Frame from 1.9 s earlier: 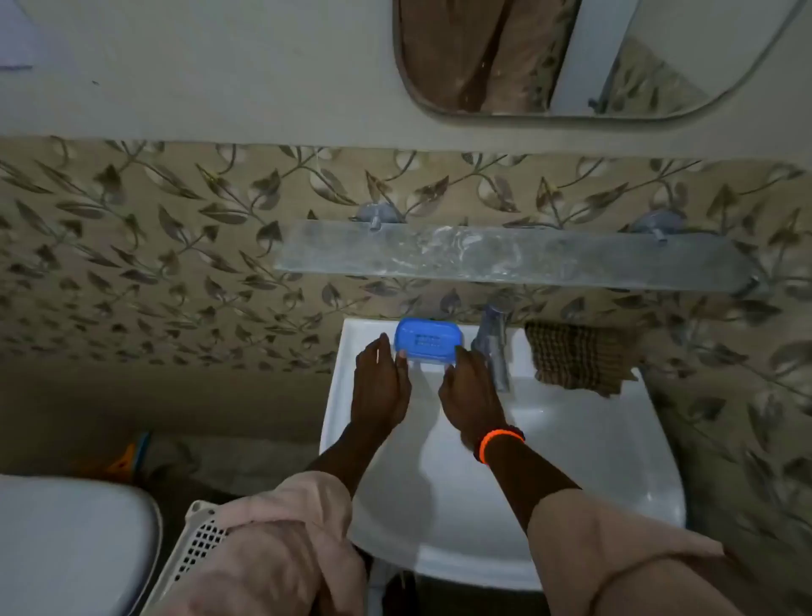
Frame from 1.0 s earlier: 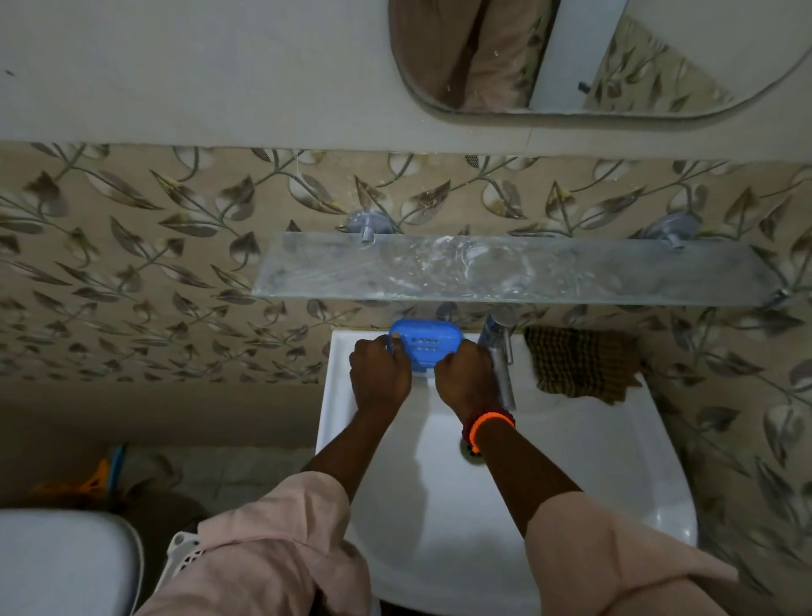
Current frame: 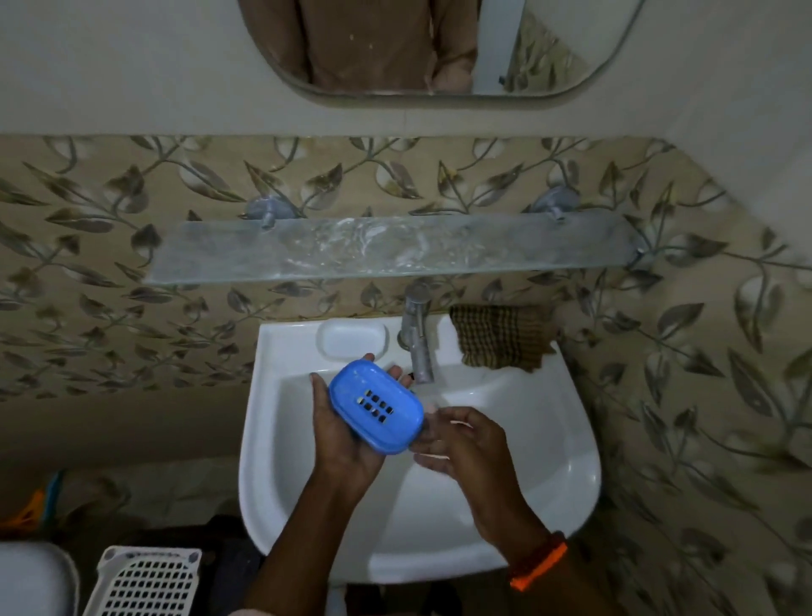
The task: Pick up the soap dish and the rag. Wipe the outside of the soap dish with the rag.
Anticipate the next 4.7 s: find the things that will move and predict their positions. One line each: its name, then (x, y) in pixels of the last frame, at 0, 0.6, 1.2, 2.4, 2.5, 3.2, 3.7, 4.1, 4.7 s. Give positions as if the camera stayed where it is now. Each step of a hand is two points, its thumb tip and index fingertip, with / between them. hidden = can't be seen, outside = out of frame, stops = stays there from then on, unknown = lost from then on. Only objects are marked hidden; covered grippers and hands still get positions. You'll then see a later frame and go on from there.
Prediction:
blue plastic soap dish: (376, 406) (382, 428) (406, 425) (394, 453) (391, 455) (382, 441) (386, 445) (388, 436) (380, 439)
brown checked rag: (502, 335) (502, 330) (543, 387) (417, 527) (418, 515) (418, 552) (405, 543) (519, 515) (401, 450)
left hand: (320, 371)/(375, 361) (336, 382)/(390, 389) (358, 366)/(421, 383) (364, 382)/(426, 405) (363, 382)/(427, 404) (348, 376)/(410, 393) (350, 371)/(413, 391) (351, 354)/(418, 380) (338, 357)/(409, 381)
right hand: (429, 408)/(432, 417) (493, 359)/(490, 360) (559, 324)/(552, 327) (437, 471)/(435, 436) (508, 535)/(520, 509) (385, 444)/(378, 446) (382, 510)/(382, 512) (401, 492)/(386, 471) (418, 472)/(412, 458)

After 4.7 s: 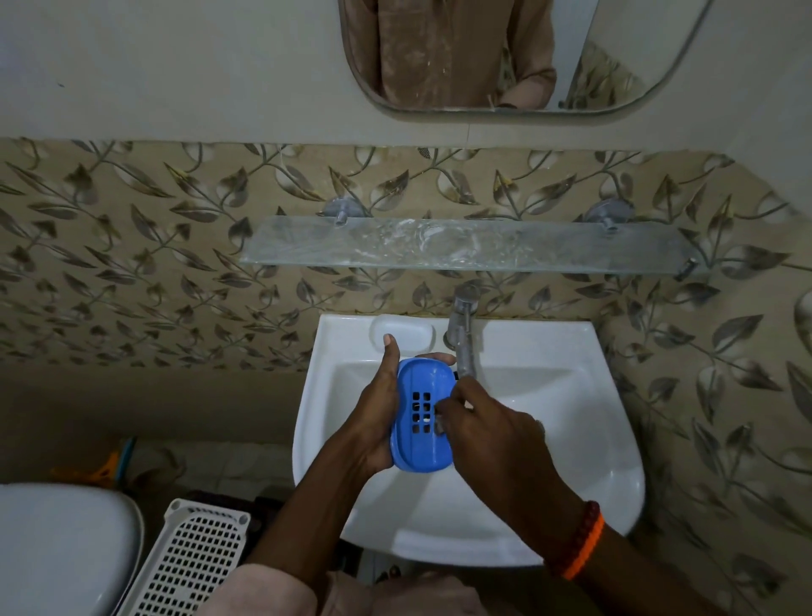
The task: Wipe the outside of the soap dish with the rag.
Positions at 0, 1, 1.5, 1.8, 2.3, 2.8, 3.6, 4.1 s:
blue plastic soap dish: (422, 414) (422, 411) (424, 427) (422, 432) (417, 437) (407, 432) (409, 419) (393, 413)
brown checked rag: (441, 424) (494, 533) (438, 393) (435, 397) (430, 405) (463, 519) (431, 431) (470, 539)
left hand: (391, 336)/(453, 367) (395, 334)/(454, 368) (398, 348)/(451, 388) (398, 353)/(448, 397) (396, 353)/(447, 395) (391, 349)/(436, 394) (395, 334)/(440, 379) (376, 332)/(424, 372)
right hand: (456, 446)/(451, 432) (436, 440)/(436, 427) (440, 402)/(442, 387) (442, 417)/(441, 398) (432, 407)/(434, 400) (428, 449)/(420, 438) (440, 446)/(431, 440) (431, 467)/(413, 462)

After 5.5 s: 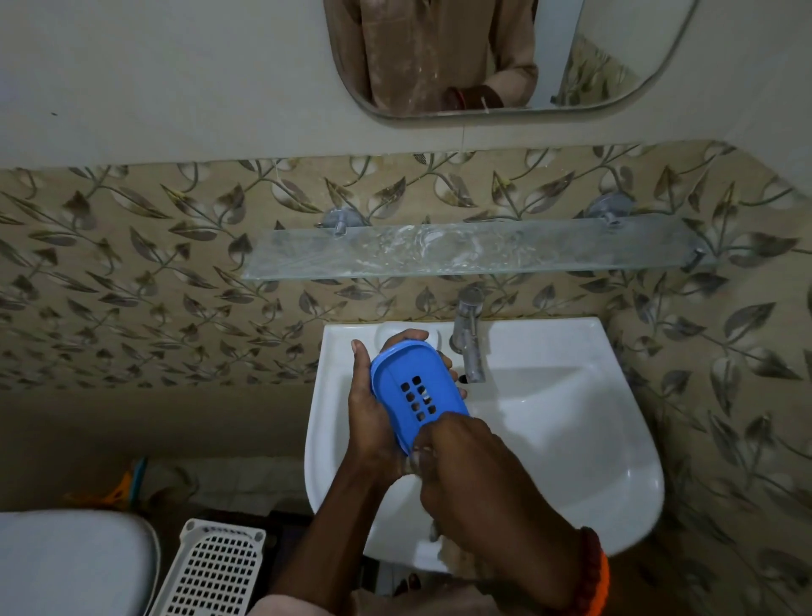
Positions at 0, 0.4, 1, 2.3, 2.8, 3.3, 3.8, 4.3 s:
blue plastic soap dish: hidden (413, 394) (421, 439) (405, 449) (405, 454) (415, 426) (421, 411) (422, 427)
brown checked rag: (454, 549) (417, 537) (537, 448) (455, 404) (446, 447) (444, 544) (497, 504) (493, 503)
right hand: (419, 449)/(418, 439) (525, 454)/(528, 397) (431, 417)/(432, 399) (468, 428)/(458, 412) (444, 463)/(430, 451) (423, 483)/(400, 481) (472, 440)/(454, 427) (479, 445)/(457, 416)

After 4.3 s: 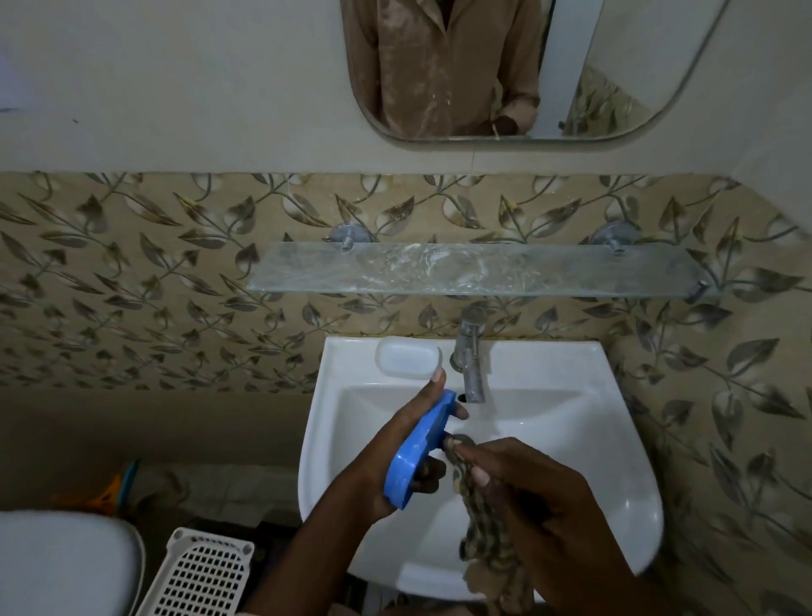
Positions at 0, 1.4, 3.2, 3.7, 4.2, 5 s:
blue plastic soap dish: (420, 448) (424, 478) hidden (442, 477) (451, 475) (449, 484)
brown checked rag: (490, 533) (487, 555) hidden (527, 503) (534, 501) (520, 510)
left hand: (443, 373)/(466, 421) (455, 395)/(466, 455) unknown
right hand: (477, 472)/(457, 440) (472, 503)/(431, 462) unknown

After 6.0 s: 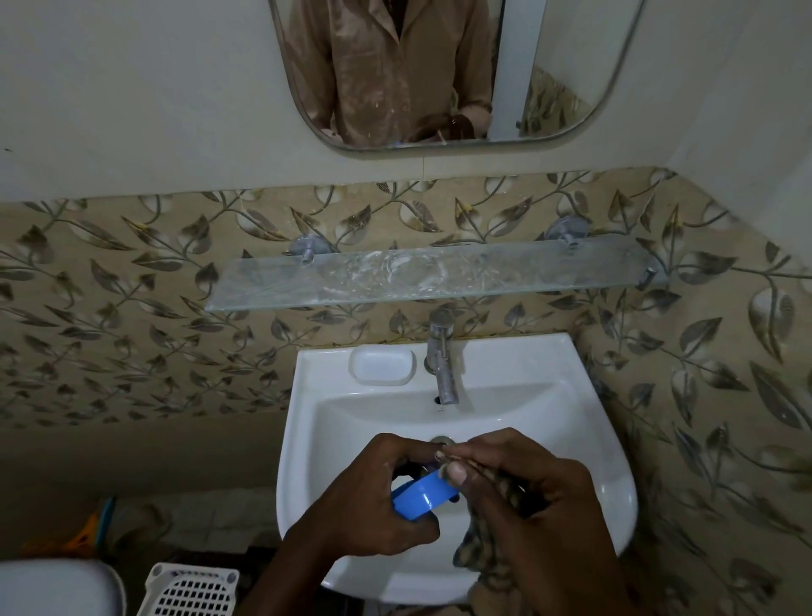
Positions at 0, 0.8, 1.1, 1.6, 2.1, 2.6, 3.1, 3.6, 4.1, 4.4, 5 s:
blue plastic soap dish: (425, 493) (433, 468) (431, 466) (446, 458) (454, 463) (446, 468) (444, 471) (445, 469) (448, 475) (452, 468) (448, 449)
brown checked rag: (490, 536) (502, 538) (504, 523) (516, 502) (522, 505) (527, 489) (514, 519) (533, 507) (544, 475) (548, 468) (546, 480)
left hand: (431, 517)/(445, 456) (441, 484)/(469, 447) (462, 466)/(464, 447) (461, 466)/(464, 421) (470, 481)/(472, 416) (467, 482)/(467, 418) (462, 484)/(459, 419) (461, 496)/(467, 426) (463, 495)/(470, 422) (472, 486)/(476, 414) (460, 468)/(461, 407)
right hand: (458, 468)/(452, 454) (486, 462)/(485, 441) (468, 472)/(469, 444) (481, 450)/(478, 435) (479, 446)/(482, 431) (488, 441)/(492, 428) (475, 461)/(477, 445) (485, 449)/(519, 421) (496, 456)/(521, 416) (500, 449)/(516, 411) (504, 454)/(534, 394)

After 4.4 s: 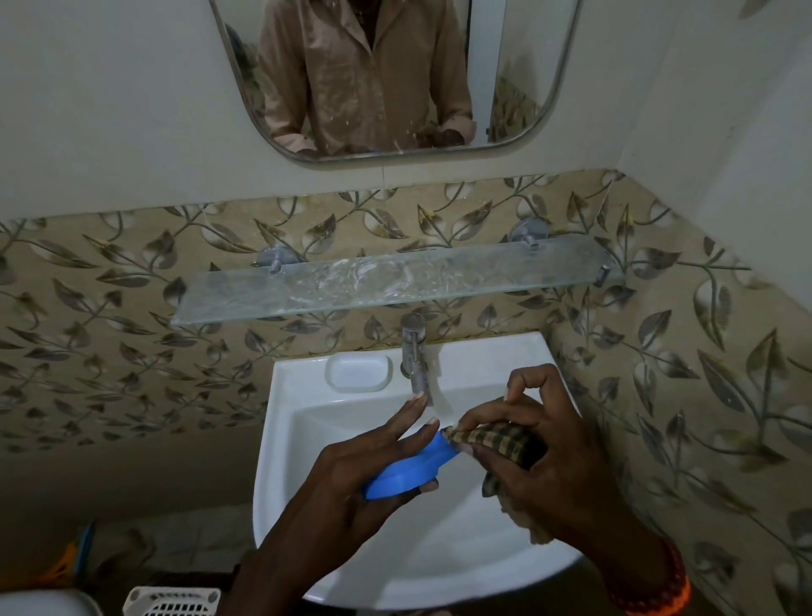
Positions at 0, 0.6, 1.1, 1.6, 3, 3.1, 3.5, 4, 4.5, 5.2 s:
blue plastic soap dish: (412, 467) (406, 449) (418, 448) (407, 488) (413, 474) (414, 472) (419, 474) (395, 479) (407, 491) (435, 515)
brown checked rag: (505, 462) (505, 474) (501, 459) (442, 527) (465, 522) (476, 506) (483, 511) (468, 526) (471, 473) (525, 518)
left hand: (432, 484)/(435, 414) (419, 467)/(419, 407) (412, 473)/(417, 414) (423, 510)/(442, 467) (428, 495)/(431, 443) (432, 490)/(435, 440) (435, 488)/(438, 437) (392, 412)/(412, 386) (400, 419)/(431, 410) (449, 436)/(461, 423)
right hand: (460, 447)/(474, 409) (465, 452)/(492, 391) (477, 428)/(473, 415) (416, 494)/(397, 474) (455, 474)/(435, 449) (470, 457)/(448, 436) (476, 455)/(455, 439) (457, 475)/(439, 455) (445, 434)/(413, 419) (496, 467)/(467, 452)

